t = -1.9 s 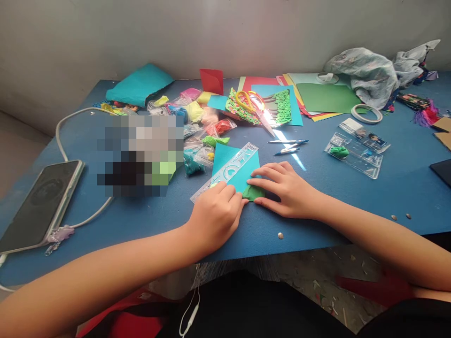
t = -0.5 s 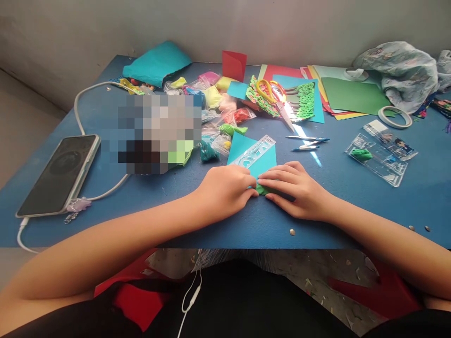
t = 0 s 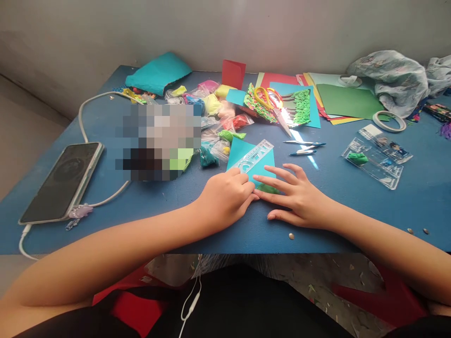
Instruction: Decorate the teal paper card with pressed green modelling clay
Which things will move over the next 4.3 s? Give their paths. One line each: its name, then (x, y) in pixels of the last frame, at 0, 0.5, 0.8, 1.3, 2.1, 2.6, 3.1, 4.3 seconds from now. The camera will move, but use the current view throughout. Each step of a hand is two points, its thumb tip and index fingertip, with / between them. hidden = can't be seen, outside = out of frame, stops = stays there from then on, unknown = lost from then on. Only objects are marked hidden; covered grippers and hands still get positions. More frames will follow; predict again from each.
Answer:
left hand: (253, 193)/(244, 195) (253, 194)/(244, 196) (250, 193)/(250, 191) (245, 191)/(250, 196) (258, 195)/(247, 193) (257, 194)/(248, 192) (267, 220)/(277, 194) (268, 223)/(273, 193)
right hand: (266, 214)/(253, 194) (267, 205)/(253, 189) (263, 196)/(257, 189) (257, 198)/(254, 189) (266, 193)/(263, 185) (270, 200)/(267, 188) (277, 185)/(268, 183) (264, 218)/(267, 186)

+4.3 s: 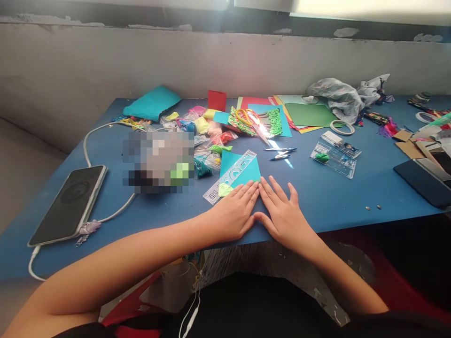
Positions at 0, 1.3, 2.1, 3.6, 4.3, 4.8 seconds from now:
left hand: (259, 216)/(260, 192) (258, 213)/(257, 191) (258, 214)/(256, 192) (267, 210)/(267, 185) (263, 207)/(263, 185) (259, 207)/(262, 185)
right hand: (255, 211)/(254, 186) (253, 204)/(257, 183) (254, 201)/(257, 180) (262, 196)/(260, 182) (258, 197)/(259, 181) (257, 197)/(258, 181)

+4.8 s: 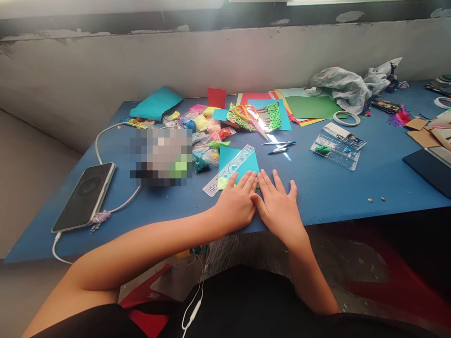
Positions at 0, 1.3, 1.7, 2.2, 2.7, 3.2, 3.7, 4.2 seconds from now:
green modelling clay piece: (257, 183) (254, 181) (255, 181) (249, 181) (245, 180) (244, 179) (245, 183) (252, 182)
clear plastic stencil ruler: (229, 170) (229, 170) (235, 166) (234, 166) (234, 167) (234, 167) (238, 168) (240, 168)
left hand: (254, 199)/(258, 178) (248, 195)/(251, 184) (244, 189)/(243, 182) (243, 186)/(241, 184) (236, 187)/(241, 187) (234, 187)/(241, 188) (234, 191)/(244, 188) (235, 197)/(244, 189)
right hand: (251, 189)/(255, 175) (250, 190)/(257, 175) (254, 187)/(261, 167) (247, 183)/(244, 179) (246, 190)/(240, 176) (242, 187)/(236, 181) (246, 186)/(242, 185) (247, 185)/(247, 188)

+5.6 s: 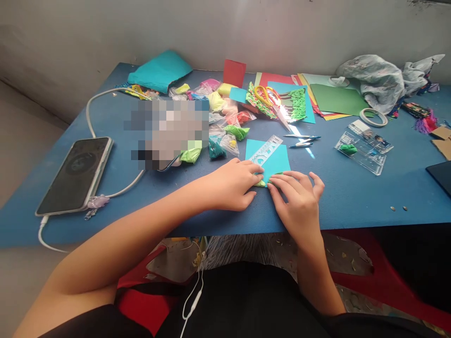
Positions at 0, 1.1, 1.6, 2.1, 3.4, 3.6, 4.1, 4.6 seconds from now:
green modelling clay piece: (278, 176) (282, 178) (291, 179) (292, 175) (294, 177) (292, 176) stops
left hand: (253, 192)/(261, 183) (262, 187)/(266, 181) (269, 193)/(274, 187) (269, 196)/(278, 187) (273, 197)/(284, 189) (271, 194)/(283, 187) (265, 189)/(275, 190) (265, 190)/(275, 189)
right hand: (271, 182)/(269, 183) (276, 179)/(277, 182) (281, 183)/(284, 182) (285, 181)/(282, 185) (293, 198)/(282, 188) (287, 199)/(277, 188) (280, 189)/(278, 186) (284, 184)/(281, 186)

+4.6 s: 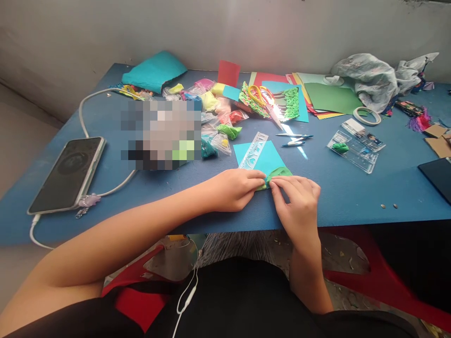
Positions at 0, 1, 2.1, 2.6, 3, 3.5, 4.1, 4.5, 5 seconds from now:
left hand: (254, 189)/(265, 188) (257, 194)/(264, 189) (256, 195)/(263, 187) (257, 195)/(264, 187) (260, 193)/(265, 187) (261, 196)/(270, 187) (261, 194)/(267, 188) (261, 191)/(266, 187) (263, 196)/(271, 186)
right hand: (273, 182)/(270, 185) (271, 194)/(264, 187) (272, 202)/(263, 185) (277, 200)/(270, 181) (270, 188)/(266, 183) (281, 187)/(276, 180) (274, 189)/(264, 180) (282, 189)/(269, 175) (277, 186)/(268, 175)

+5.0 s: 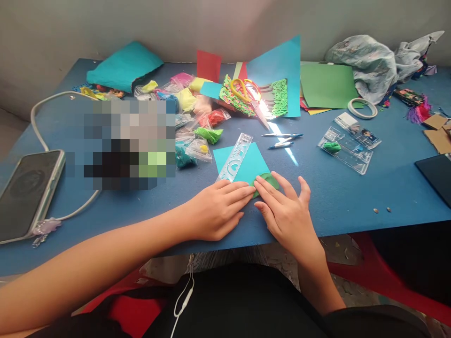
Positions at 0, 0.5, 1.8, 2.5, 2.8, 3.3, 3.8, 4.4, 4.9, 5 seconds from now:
left hand: (243, 211)/(254, 198) (244, 208)/(253, 199) (243, 214)/(258, 202) (262, 213)/(268, 186) unknown
right hand: (259, 199)/(251, 184) (256, 199)/(251, 179) (266, 188)/(267, 167) (269, 192)/(266, 172) (267, 193)/(266, 171) (265, 193)/(265, 171) (264, 194)/(266, 170) stops

